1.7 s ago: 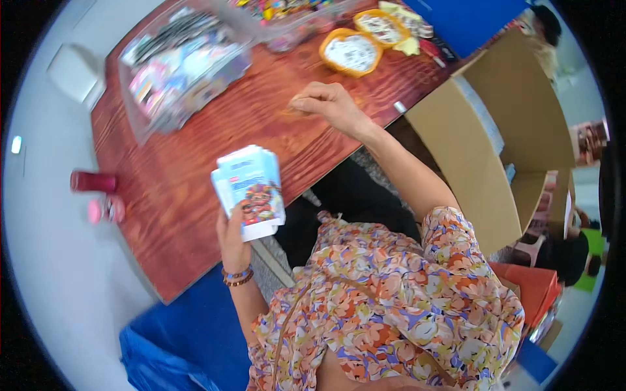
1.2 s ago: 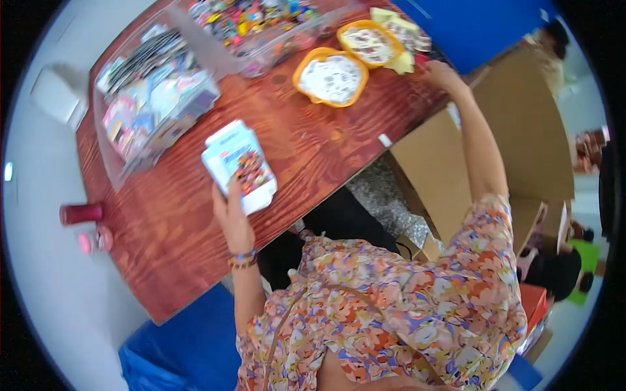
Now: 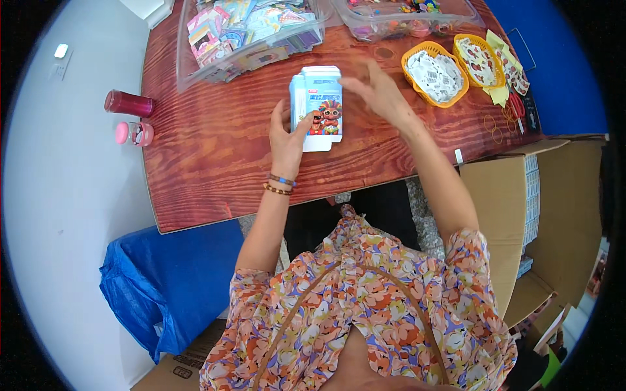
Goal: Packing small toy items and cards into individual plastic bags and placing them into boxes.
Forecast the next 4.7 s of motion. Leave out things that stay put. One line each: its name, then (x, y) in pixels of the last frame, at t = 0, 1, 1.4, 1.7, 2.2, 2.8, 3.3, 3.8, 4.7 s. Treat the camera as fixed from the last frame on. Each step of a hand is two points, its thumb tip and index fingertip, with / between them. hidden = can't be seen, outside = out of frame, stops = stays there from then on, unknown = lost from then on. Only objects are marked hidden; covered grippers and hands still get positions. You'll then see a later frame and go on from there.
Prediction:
stack of flat blue cartons: (317, 108) (296, 95) (292, 98) (280, 101) (309, 85) (283, 104) (289, 93) (300, 84) (301, 89)
left hand: (314, 115)/(289, 101) (265, 105)/(240, 101) (279, 102)/(262, 91) (279, 108)/(251, 101) (340, 112)/(326, 88) (272, 121)/(257, 107) (300, 114)/(278, 94) (323, 114)/(298, 89) (359, 163)/(329, 116)
right hand: (338, 88)/(353, 67) (316, 84)/(328, 76) (299, 91)/(310, 80) (300, 93)/(305, 84) (341, 80)/(337, 85) (287, 107)/(293, 102) (318, 89)/(334, 85) (347, 75)/(359, 72) (362, 120)/(358, 119)

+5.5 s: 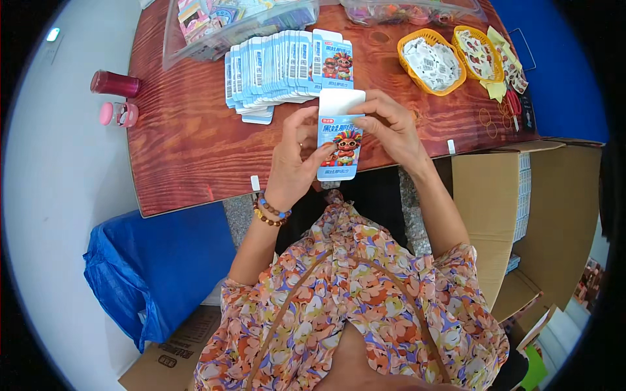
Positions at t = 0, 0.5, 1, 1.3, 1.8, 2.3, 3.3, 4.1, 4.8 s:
blue cartoon-printed carton: (339, 137) (345, 157) (346, 169) (346, 170) (349, 165) (349, 166) (251, 131) (259, 90) (289, 87)
pale green card packet: hidden hidden hidden hidden hidden hidden (265, 1) (278, 65) (294, 82)
left hand: (330, 145)/(316, 111) (337, 162)/(332, 128) (339, 171)/(323, 128) (340, 172)/(328, 127) (342, 163)/(338, 121) (336, 162)/(332, 127) (284, 144)/(235, 117) (285, 104)/(237, 74) (309, 111)/(264, 71)
right hand: (357, 121)/(350, 114) (365, 115)/(357, 116) (361, 139)/(350, 134) (363, 139)/(352, 133) (370, 144)/(357, 124) (364, 138)/(355, 125) outside (276, 42)/(279, 36) outside

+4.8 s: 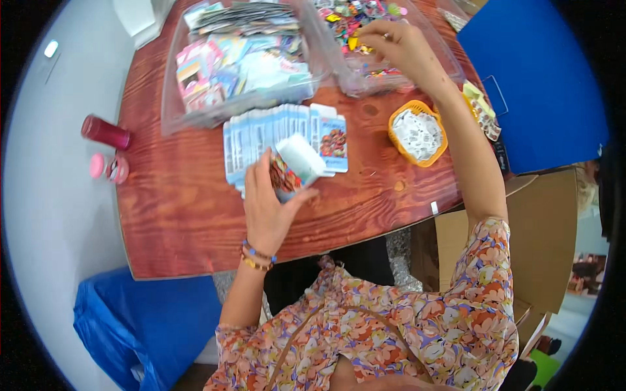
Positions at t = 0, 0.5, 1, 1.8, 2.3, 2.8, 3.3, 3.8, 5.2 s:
blue cartoon-printed carton: (293, 168) (352, 211) (356, 204) (357, 197) (346, 176) (345, 174) (345, 182) (362, 194) (373, 173)
pale green card packet: (298, 162) (357, 214) (361, 207) (362, 201) (351, 176) hidden hidden hidden hidden
small pale plastic toy: hidden hidden (370, 64) hidden hidden (373, 160) hidden hidden hidden
left hand: (313, 191)/(270, 151) (354, 234)/(337, 184) (357, 228)/(342, 177) (360, 223)/(344, 169) (356, 199)/(327, 159) (351, 198)/(321, 158) (360, 208)/(328, 167) (372, 219)/(347, 176) (380, 197)/(359, 157)
right hand: (365, 40)/(360, 36) (388, 79)/(389, 74) (372, 63)/(367, 58) (359, 72)/(355, 65) (361, 36)/(362, 39) (353, 155)/(350, 147) (425, 121)/(423, 113) (419, 131)/(420, 129) (451, 106)/(455, 101)

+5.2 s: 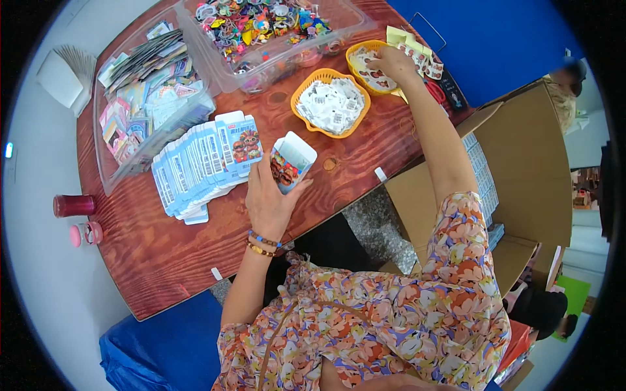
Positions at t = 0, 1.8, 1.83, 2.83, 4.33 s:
blue cartoon-printed carton: (291, 161) (257, 189) (257, 189) (255, 212) (271, 238)
left hand: (308, 182)/(269, 152) (255, 202)/(233, 183) (255, 203)/(232, 184) (257, 225)/(233, 200) (268, 239)/(246, 221)
right hand: (371, 58)/(375, 51) (272, 189)/(256, 163) (272, 190)/(254, 165) (272, 200)/(254, 185) (278, 221)/(263, 217)

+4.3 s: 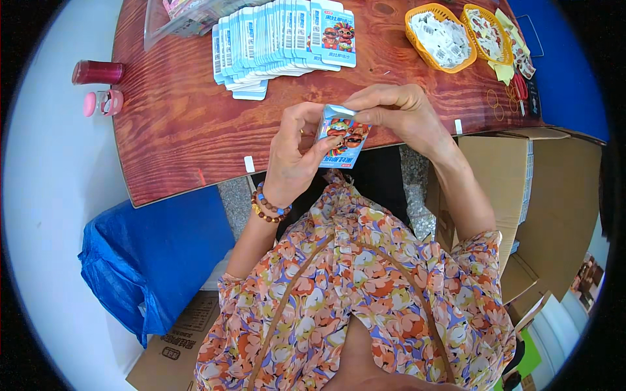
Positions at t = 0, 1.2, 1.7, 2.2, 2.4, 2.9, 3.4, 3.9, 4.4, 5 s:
blue cartoon-printed carton: (343, 138) (347, 145) (348, 143) (343, 133) (342, 137) (342, 139) (344, 142) (340, 148) (343, 153) (338, 146)
left hand: (336, 138)/(321, 109) (344, 142)/(327, 93) (348, 141)/(329, 95) (341, 132)/(331, 99) (341, 133)/(334, 99) (344, 142)/(326, 92) (346, 141)/(331, 94) (336, 136)/(328, 96) (335, 141)/(330, 102) (330, 134)/(330, 105)
right hand: (360, 122)/(345, 111) (362, 117)/(352, 112) (362, 120)/(357, 110) (366, 118)/(356, 96) (367, 124)/(356, 104) (364, 117)/(350, 107) (364, 117)/(352, 108) (362, 125)/(352, 115) (358, 129)/(345, 116) (355, 133)/(345, 110)

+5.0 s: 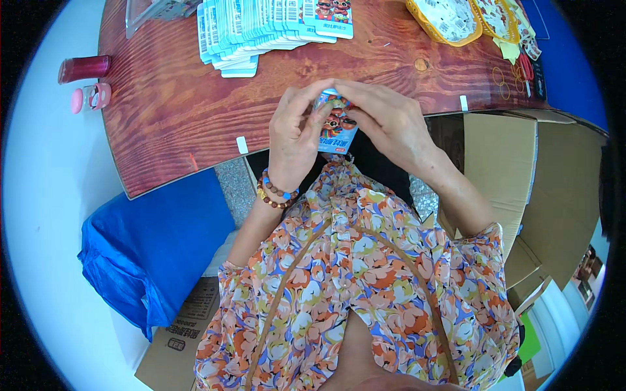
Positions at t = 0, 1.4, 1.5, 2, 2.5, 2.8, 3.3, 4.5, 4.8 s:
blue cartoon-printed carton: (336, 122) (306, 133) (302, 131) (251, 129) (125, 163) (124, 165) (122, 171) stops
blue cartoon-printed carton: hidden hidden hidden hidden (326, 7) (330, 8) (309, 81) (331, 104) (335, 114)
left hand: (328, 110)/(326, 79) (303, 123)/(298, 105) (301, 126)/(294, 103) (255, 130)/(241, 108) (126, 159)/(113, 147) (127, 155)/(101, 159) (306, 91)/(305, 71) (324, 110)/(305, 76) (326, 119)/(312, 81)
right hand: (355, 108)/(342, 83) (325, 108)/(313, 102) (320, 106)/(306, 100) (292, 114)/(272, 103) (307, 94)/(295, 84) (339, 36)/(340, 1) (344, 123)/(331, 104) (354, 89)/(349, 70) (360, 94)/(352, 84)

